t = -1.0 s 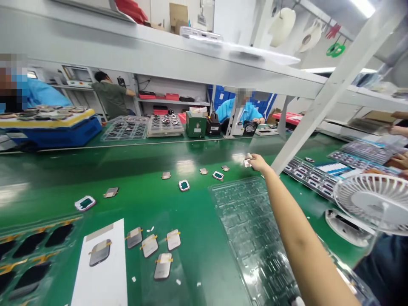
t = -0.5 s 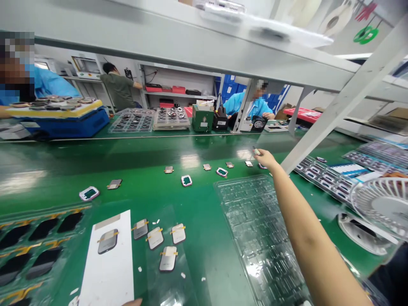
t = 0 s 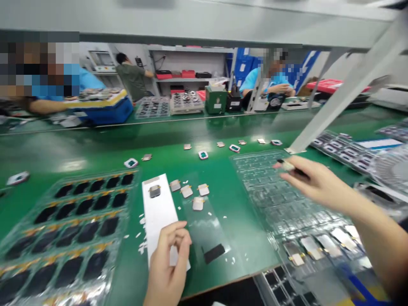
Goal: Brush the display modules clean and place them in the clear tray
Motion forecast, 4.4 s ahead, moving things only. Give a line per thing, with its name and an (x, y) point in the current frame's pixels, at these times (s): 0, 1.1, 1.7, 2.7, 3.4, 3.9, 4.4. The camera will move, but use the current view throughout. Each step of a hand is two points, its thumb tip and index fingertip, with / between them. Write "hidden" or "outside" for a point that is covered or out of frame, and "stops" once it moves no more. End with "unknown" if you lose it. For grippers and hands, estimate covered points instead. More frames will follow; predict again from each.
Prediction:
thin black brush tool with pale tape wrap: (295, 170) (266, 235) (263, 223) (225, 226) (234, 224) hidden hidden
silver display module with orange flex tab: (175, 185) (174, 191) (172, 193) (199, 260) (196, 260) hidden hidden
left hand: (183, 236)/(183, 228) (179, 189)/(173, 189) (175, 197)/(174, 188) (204, 276)/(204, 277) (194, 264)/(199, 266) (210, 240)/(206, 222) (195, 234)/(198, 210)
right hand: (279, 172)/(282, 174) (250, 231)/(238, 230) (237, 226)/(244, 224) (213, 237)/(214, 231) (218, 230)/(224, 226) unknown

